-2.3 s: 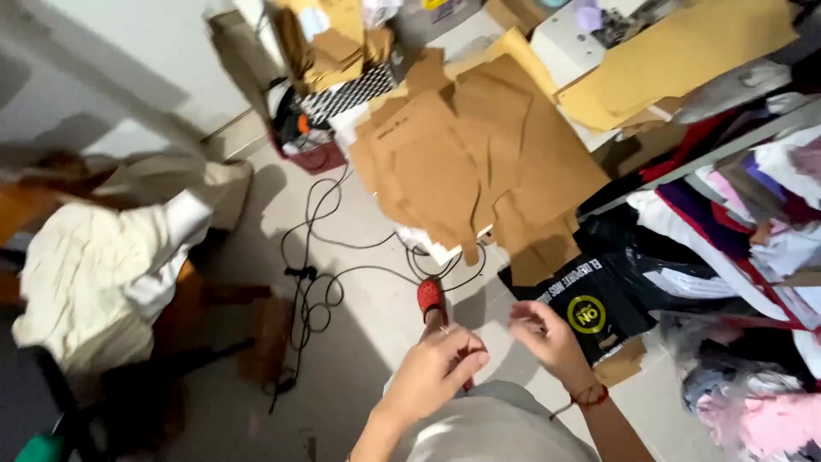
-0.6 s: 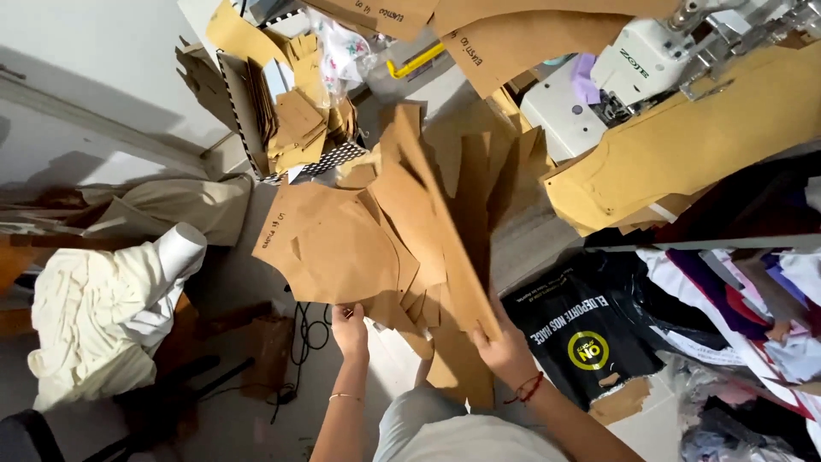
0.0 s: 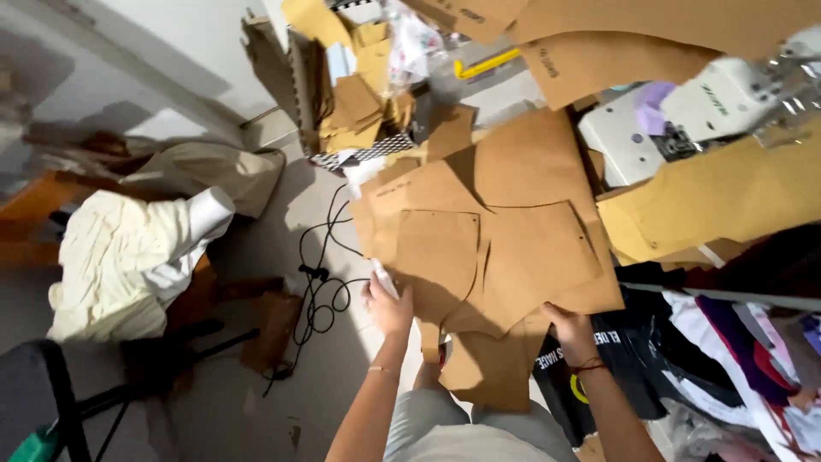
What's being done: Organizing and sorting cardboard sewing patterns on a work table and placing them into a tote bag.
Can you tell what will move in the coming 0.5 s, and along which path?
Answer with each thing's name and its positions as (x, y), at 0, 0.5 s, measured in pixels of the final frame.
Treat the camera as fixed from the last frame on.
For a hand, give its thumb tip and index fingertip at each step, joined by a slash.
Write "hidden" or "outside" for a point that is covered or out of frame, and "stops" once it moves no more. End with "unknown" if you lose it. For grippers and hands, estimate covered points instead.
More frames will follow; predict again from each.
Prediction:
stack of large brown cardboard patterns: (488, 244) (463, 235)
left hand: (407, 289)/(373, 275) (411, 291)/(400, 284)
right hand: (541, 319)/(542, 307) (529, 282)/(532, 293)

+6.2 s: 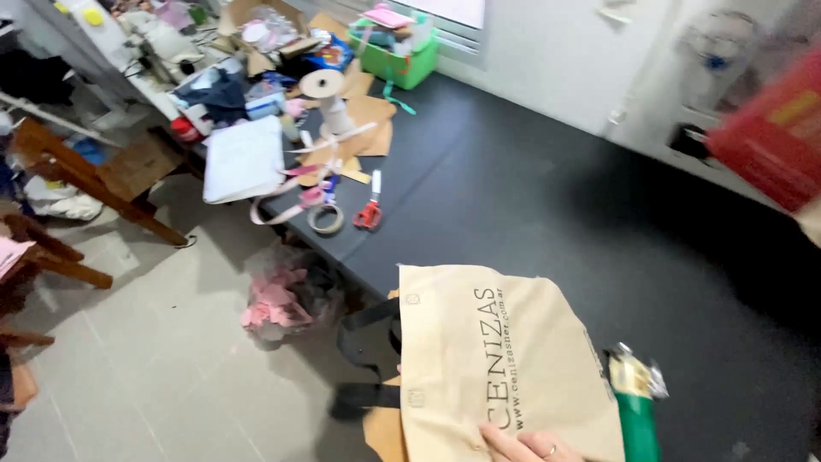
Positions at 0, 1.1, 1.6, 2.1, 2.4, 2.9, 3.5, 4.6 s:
beige CENIZAS tote bag: (507, 366) (465, 277) (469, 247) (488, 286) (467, 268) (464, 273) (457, 266) (472, 234)
left hand: (544, 452)/(521, 404) (395, 247)/(396, 244) (449, 238)/(454, 237) (452, 268)/(458, 264) (420, 250)/(439, 231) (421, 245)/(434, 245) (419, 226)/(416, 229) (421, 227)/(396, 218)
right hand: (519, 445)/(495, 430) (530, 299)/(551, 301) unknown

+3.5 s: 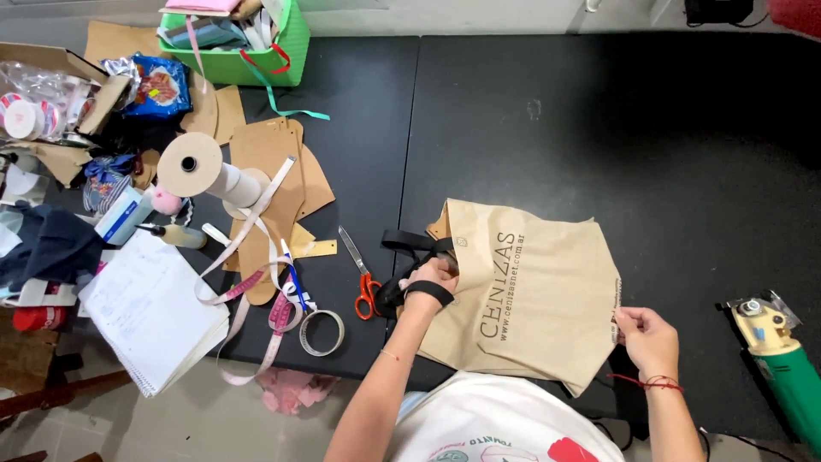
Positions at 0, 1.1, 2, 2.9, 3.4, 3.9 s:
beige CENIZAS tote bag: (529, 293) (571, 278) (634, 243) (604, 261) (615, 267) (613, 268)
short sleeve-shaped cardboard pattern: hidden hidden hidden (458, 266) (419, 228) (418, 232)
long cardboard pattern with curved end: hidden hidden hidden (412, 313) (390, 282) (384, 271)
long notched cardboard pattern: hidden (419, 246) (408, 235) (383, 253) (335, 239) (331, 251)
left hand: (460, 274)/(452, 273) (467, 276)/(431, 285) (438, 256)/(400, 272) (406, 276)/(400, 278) (364, 251)/(356, 261) (527, 280)/(530, 266)
right hand: (618, 313)/(615, 313) (709, 292)/(699, 299) (787, 245)/(781, 249) (555, 267)/(553, 253) (682, 304)/(694, 301) (660, 294)/(671, 289)

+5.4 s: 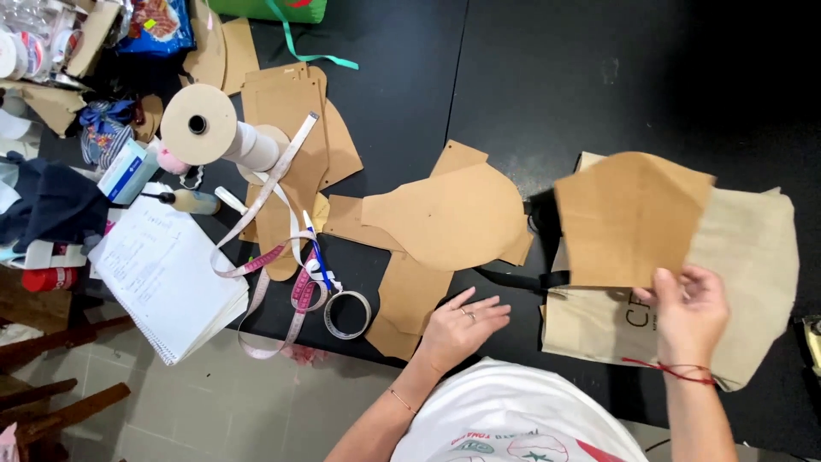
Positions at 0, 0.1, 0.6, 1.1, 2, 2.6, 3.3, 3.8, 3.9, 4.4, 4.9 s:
short sleeve-shaped cardboard pattern: (629, 221) (639, 231) (660, 238) (675, 247) (652, 232) stops
rounded pear-shaped cardboard pattern: (452, 218) (452, 218) (452, 218) (458, 214) (725, 257) (768, 269) (719, 266) stops
long cardboard pattern with curved end: (418, 276) (418, 276) (418, 276) (418, 276) (418, 276) (445, 251) (572, 316) (582, 335) (579, 332) (576, 328) (568, 349)
left hand: (496, 316)/(503, 322) (499, 304)/(509, 310) (512, 280)/(523, 265) (496, 262)/(483, 225) (431, 269)/(430, 257) (433, 280)/(402, 263) (494, 315)/(504, 296) (486, 324)/(489, 311) (469, 320)/(469, 308) (453, 317)/(457, 309) (461, 328)/(471, 324)
right hand: (660, 272)/(676, 268) (669, 284)/(685, 280) (683, 293)/(703, 291) (713, 303)/(746, 289) (758, 306)/(787, 298) (797, 322)/outside (674, 341)/(719, 299) (666, 317)/(661, 316) (676, 313)/(673, 312) (691, 325)/(686, 316) (654, 334)/(651, 329)

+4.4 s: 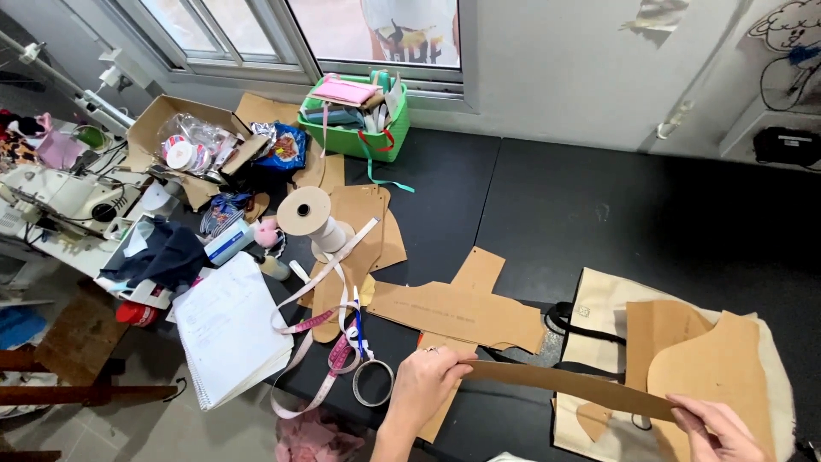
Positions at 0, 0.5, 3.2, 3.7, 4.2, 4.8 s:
long cardboard pattern with curved end: (567, 382) (561, 402) hidden (670, 367) stops
long notched cardboard pattern: (455, 314) (455, 314) (455, 314) (457, 275) (508, 335) (450, 333)
right hand: (676, 408)/(670, 399) (649, 422)/(646, 417) (463, 313)/(462, 319) (449, 282)/(456, 291) (514, 358)/(517, 351) (468, 348)/(475, 329)

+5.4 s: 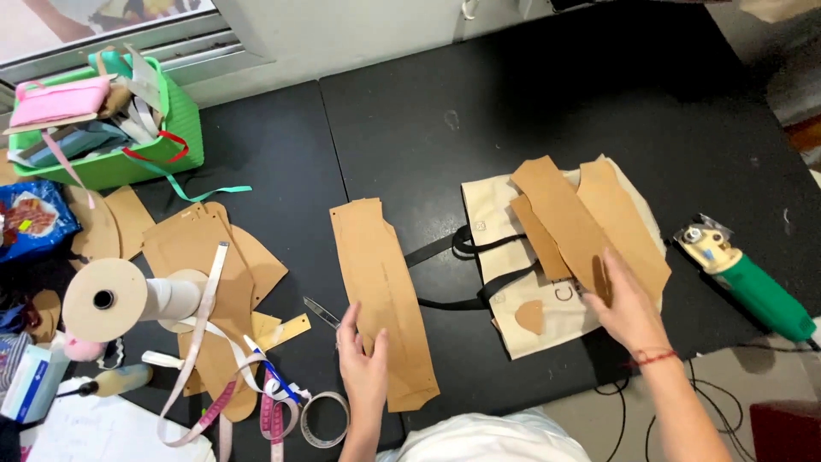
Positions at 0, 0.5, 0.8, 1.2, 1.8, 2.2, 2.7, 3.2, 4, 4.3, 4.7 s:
beige CENIZAS tote bag: (552, 263) (552, 263) (552, 263) (552, 263) (552, 263) (552, 263) (552, 263) (552, 263) (589, 249) (585, 252) (580, 247)
short sleeve-shaped cardboard pattern: (541, 241) (541, 241) (541, 241) (565, 229) (551, 233) (510, 209) (417, 172) stops
rounded pear-shaped cardboard pattern: (618, 225) (521, 106) (420, 169) stops
long cardboard pattern with curved end: (567, 225) (505, 147) (379, 155) (391, 149) stops
left hand: (380, 333)/(358, 303) (395, 322)/(400, 307) (371, 320)/(379, 308) (392, 318)/(402, 306) (533, 301)/(537, 283) (494, 251)/(493, 231) (426, 232)/(412, 208) (381, 314)/(382, 306) (503, 300)/(507, 302) (517, 281)/(502, 256) (522, 288)/(495, 253)
right hand: (588, 296)/(606, 250) (546, 212)/(532, 175) (375, 213)/(377, 191) (556, 238)/(577, 228) (582, 244)/(598, 228) (564, 239)/(570, 223) (516, 319)/(516, 309) (445, 300)/(444, 251) (663, 277)/(720, 213) (644, 287)/(707, 232) (647, 270)/(658, 230)

